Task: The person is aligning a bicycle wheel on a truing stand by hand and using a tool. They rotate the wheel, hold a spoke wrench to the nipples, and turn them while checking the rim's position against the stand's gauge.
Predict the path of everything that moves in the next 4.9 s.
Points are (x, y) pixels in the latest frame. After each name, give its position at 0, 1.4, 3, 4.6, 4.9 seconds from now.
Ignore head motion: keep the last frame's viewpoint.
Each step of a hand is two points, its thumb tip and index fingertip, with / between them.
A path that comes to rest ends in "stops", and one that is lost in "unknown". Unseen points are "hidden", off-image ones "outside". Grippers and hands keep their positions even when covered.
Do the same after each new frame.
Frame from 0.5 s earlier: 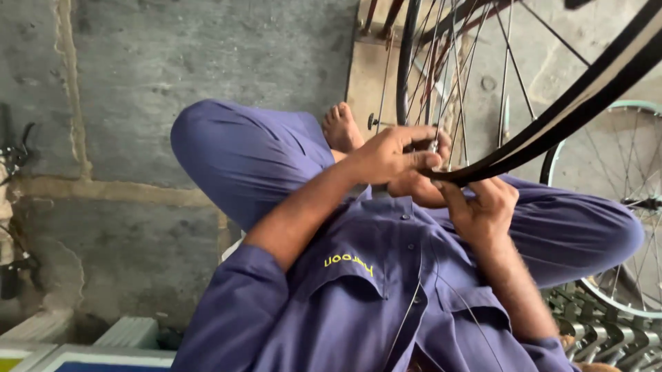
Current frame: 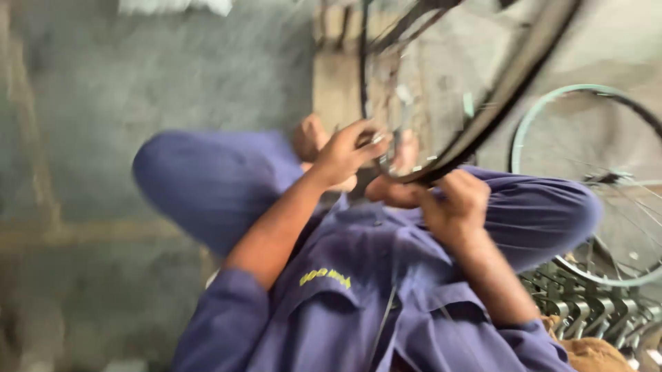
black-rimmed bicycle wheel: (455, 67) outside (408, 28) (415, 95) (426, 92)
left hand: (386, 147)/(387, 133) (389, 153)/(378, 137) (364, 114)/(342, 70) (362, 175)/(360, 155) (363, 158)/(360, 132)
right hand: (414, 184)/(421, 174) (391, 187)/(394, 178) (420, 82)/(407, 82) unknown

